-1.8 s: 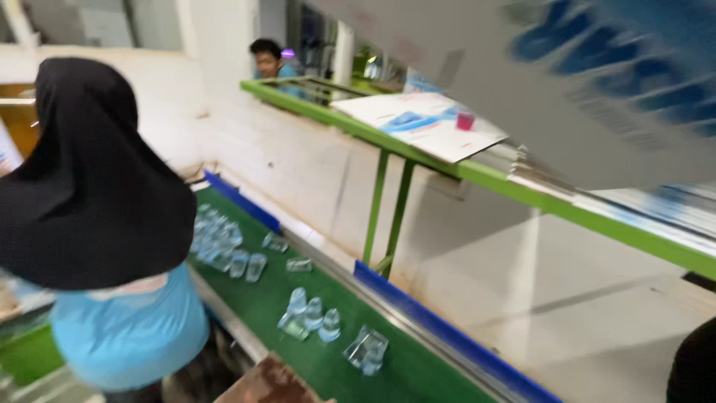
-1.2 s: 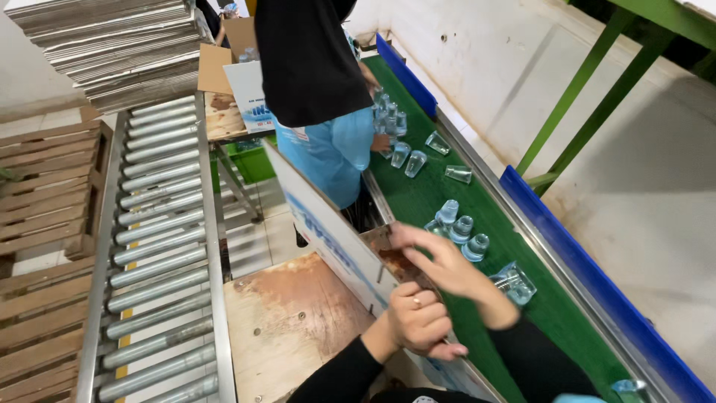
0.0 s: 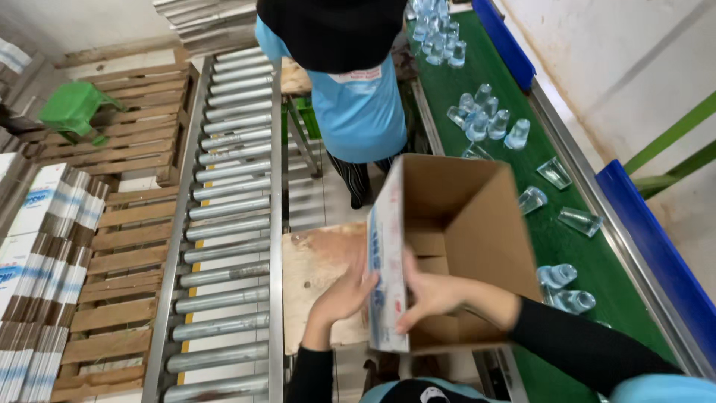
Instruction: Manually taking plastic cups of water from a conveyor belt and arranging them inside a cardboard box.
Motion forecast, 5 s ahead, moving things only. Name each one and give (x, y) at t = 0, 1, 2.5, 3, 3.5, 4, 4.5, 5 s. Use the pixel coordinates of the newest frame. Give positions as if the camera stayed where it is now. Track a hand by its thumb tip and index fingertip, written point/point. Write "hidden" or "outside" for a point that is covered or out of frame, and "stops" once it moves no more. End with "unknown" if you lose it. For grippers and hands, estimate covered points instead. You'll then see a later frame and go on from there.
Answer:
cardboard box: (447, 255) (412, 256) (397, 258) stops
bunch of water cups: hidden hidden (365, 223) (380, 233) stops
bunch of water cups: hidden hidden (390, 245) (426, 262) stops
bunch of water cups: hidden hidden hidden (582, 290) (593, 343) (574, 341) (372, 268) (392, 263)
bunch of water cups: hidden hidden hidden outside outside (639, 357) (406, 292) (440, 292)
left hand: (379, 266)/(364, 240) (410, 269)/(385, 242) (393, 235)/(370, 216) (550, 341)/(551, 314) (586, 368)/(585, 347) (563, 373)/(555, 339) (396, 284)/(380, 267) outside/(622, 399)
right hand: (410, 340)/(395, 266) (558, 382)/(571, 367) (401, 265)/(391, 240) (559, 341)/(582, 314) outside (621, 362)/(645, 345) (404, 302)/(392, 287) outside

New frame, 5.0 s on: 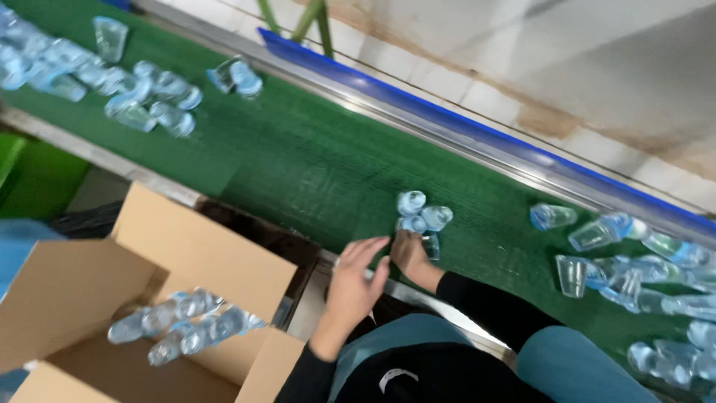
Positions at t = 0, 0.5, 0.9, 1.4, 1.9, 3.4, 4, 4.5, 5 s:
bunch of water cups: (412, 213) (424, 218) (261, 313) (225, 356) (213, 378) stops
bunch of water cups: (430, 244) (469, 241) (414, 229) (112, 320) (137, 283) hidden hidden hidden hidden
bunch of water cups: hidden hidden hidden hidden hidden (138, 294) (126, 326) (126, 326) hidden
bunch of water cups: (235, 77) (235, 77) (235, 77) (235, 77) (327, 135) (118, 279) (157, 302) stops
bunch of water cups: hidden hidden hidden hidden hidden hidden (349, 201) (390, 214) (110, 384)
bunch of water cups: hidden hidden hidden hidden hidden (369, 203) (369, 203) (451, 201) (289, 269)
left hand: (376, 268)/(379, 250) (430, 248)/(429, 226) (304, 344)/(276, 319) (258, 351)/(249, 359) (268, 252)/(265, 241) (202, 294)/(161, 288) (319, 217)/(308, 216) (382, 205)/(390, 215) (197, 348)/(122, 389)
right hand: (389, 256)/(392, 251) (458, 255)/(468, 231) (432, 233)/(429, 211) (151, 287)/(120, 295) (302, 153)/(304, 128) (192, 301)/(133, 282) (407, 237)/(436, 179) (472, 196)/(447, 209) (304, 295)/(293, 252)

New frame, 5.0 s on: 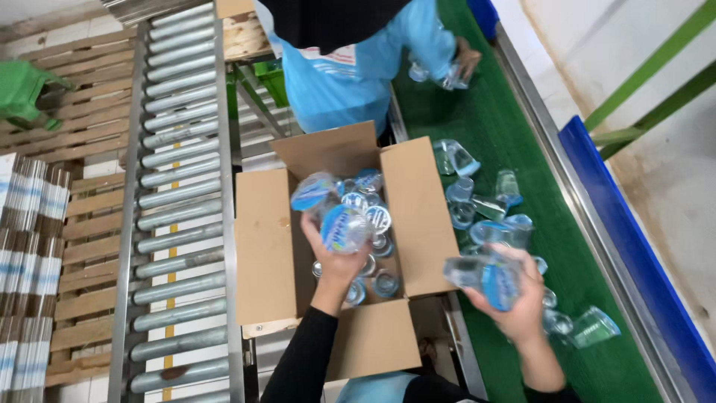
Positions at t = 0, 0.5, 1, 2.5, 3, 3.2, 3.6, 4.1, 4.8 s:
bunch of water cups: (487, 276) (363, 226) (354, 251) (354, 251) hidden hidden hidden hidden hidden
bunch of water cups: hidden hidden hidden (529, 304) (236, 291) (316, 287) (346, 274) (362, 277) hidden
bunch of water cups: hidden hidden hidden (531, 354) (329, 269) (329, 261) (328, 249) (328, 249) hidden
bunch of water cups: hidden hidden hidden (451, 206) (451, 206) (451, 206) (451, 206) (451, 206) (540, 341)
clear water cup with blue lid: hidden hidden hidden (489, 208) (489, 208) (489, 208) (489, 208) (489, 208) (580, 357)
left hand: (378, 250)/(329, 221) (350, 247)/(343, 242) (412, 254)/(416, 246) (519, 356)/(527, 314) (243, 351)/(226, 321) (290, 343)/(307, 284) (345, 293)/(358, 266) (368, 300)/(364, 279) (532, 377)/(539, 346)
right hand: (468, 303)/(491, 269) (371, 230)/(368, 203) (483, 242)/(486, 234) (499, 355)/(516, 329) (339, 320)/(339, 278) (352, 302)/(362, 221) (362, 332)/(377, 314) (364, 321)/(376, 300) (565, 380)/(560, 367)

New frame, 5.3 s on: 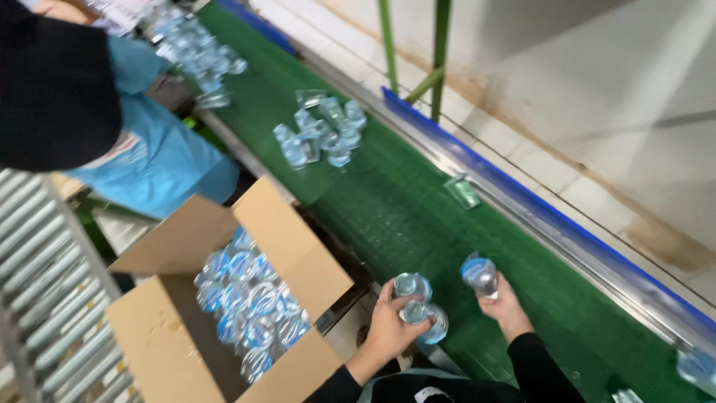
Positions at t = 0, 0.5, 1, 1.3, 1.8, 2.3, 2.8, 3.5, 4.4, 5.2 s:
bunch of water cups: (420, 306) (204, 304) (202, 277) (222, 279) (222, 279) (222, 279) (222, 279) hidden hidden hidden
clear water cup with blue lid: (481, 275) (240, 238) (246, 246) (246, 246) (246, 246) (246, 246) (246, 246) hidden hidden hidden
bunch of water cups: hidden (259, 181) (259, 181) (259, 181) (387, 181) (224, 314) (231, 316) hidden (223, 364) hidden
bunch of water cups: hidden (449, 234) (449, 234) (543, 235) (489, 240) (365, 231) (315, 291) (315, 291) (315, 291) hidden
bunch of water cups: hidden hidden hidden hidden hidden hidden (437, 250) (491, 269) outside (297, 333)
bunch of water cups: hidden hidden hidden hidden hidden hidden (473, 245) (549, 291) (216, 273) (264, 230)
left hand: (431, 322)/(424, 301) (234, 296)/(216, 296) (277, 256)/(247, 247) (373, 197)/(342, 200) (391, 219)/(384, 203) (298, 330)/(282, 317) (309, 329)/(274, 308) (506, 296)/(504, 270) outside (346, 345)/(335, 317)
right hand: (492, 257)/(475, 268) (250, 258)/(242, 224) (381, 220)/(379, 205) (563, 235)/(552, 247) (475, 239)/(485, 226) (362, 236)/(367, 207) (357, 279)/(362, 252) (537, 288)/(564, 280) (223, 277)/(218, 243) (415, 224)/(432, 208)

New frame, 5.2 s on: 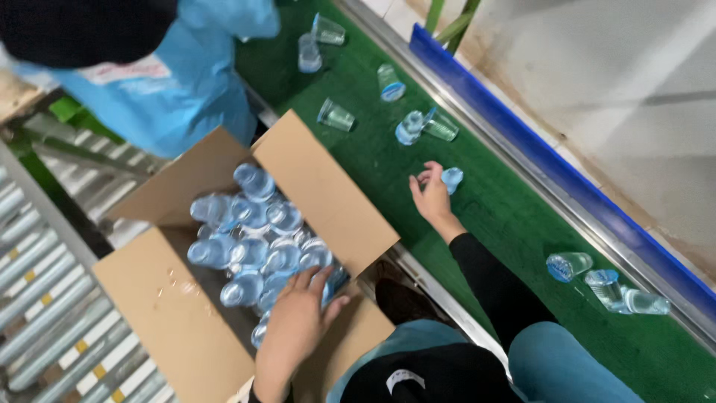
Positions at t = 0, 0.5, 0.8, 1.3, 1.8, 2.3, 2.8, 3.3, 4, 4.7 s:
bunch of water cups: (411, 128) (426, 151) (371, 152) (212, 230) (200, 230) (192, 231) stops
bunch of water cups: (450, 179) (492, 211) (499, 201) (421, 172) (274, 197) (237, 208) stops
bunch of water cups: hidden hidden hidden (375, 85) (375, 85) (375, 85) (375, 85) (451, 88) (210, 276) (208, 269)
bunch of water cups: hidden hidden hidden (349, 128) (349, 128) (349, 128) (523, 189) (529, 244) (338, 205) (271, 258)
left hand: (347, 306)/(332, 279) (414, 139)/(421, 156) (389, 144)/(370, 166) (287, 214)/(251, 201) (249, 249)/(206, 241) (303, 214)/(292, 194) (496, 169)/(482, 158) (445, 103)/(438, 104) (263, 293)/(220, 294) (278, 284)/(276, 249)
right hand: (407, 184)/(426, 169) (502, 224)/(483, 200) (492, 223)/(496, 196) (418, 201)/(426, 169) (266, 225)/(271, 174) (351, 154)/(370, 136) (525, 198)/(507, 205) (520, 265)/(513, 261) (365, 244)/(337, 218) (425, 268)/(421, 219)

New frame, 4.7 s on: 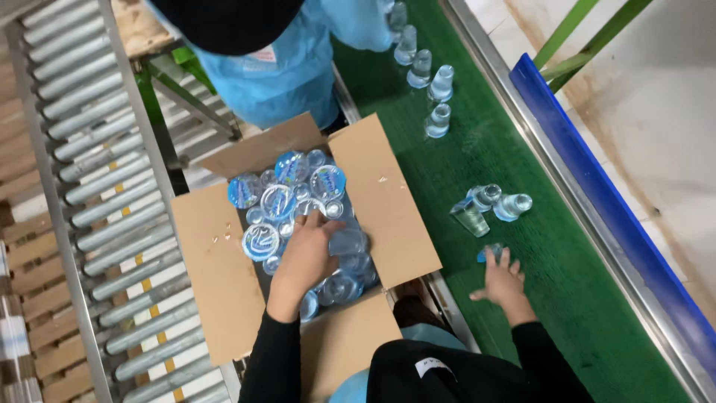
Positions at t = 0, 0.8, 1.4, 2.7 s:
bunch of water cups: (341, 241) (345, 223) hidden (321, 240)
bunch of water cups: hidden hidden (506, 291) (296, 307)
bunch of water cups: (490, 255) (490, 255) (520, 340) (369, 281)
left hand: (334, 266)/(343, 232) (365, 246)/(350, 221) (519, 285)/(495, 293) (274, 344)/(257, 315)
right hand: (472, 300)/(485, 249) (523, 324)/(542, 287) (507, 366)/(529, 352) (407, 327)/(374, 280)

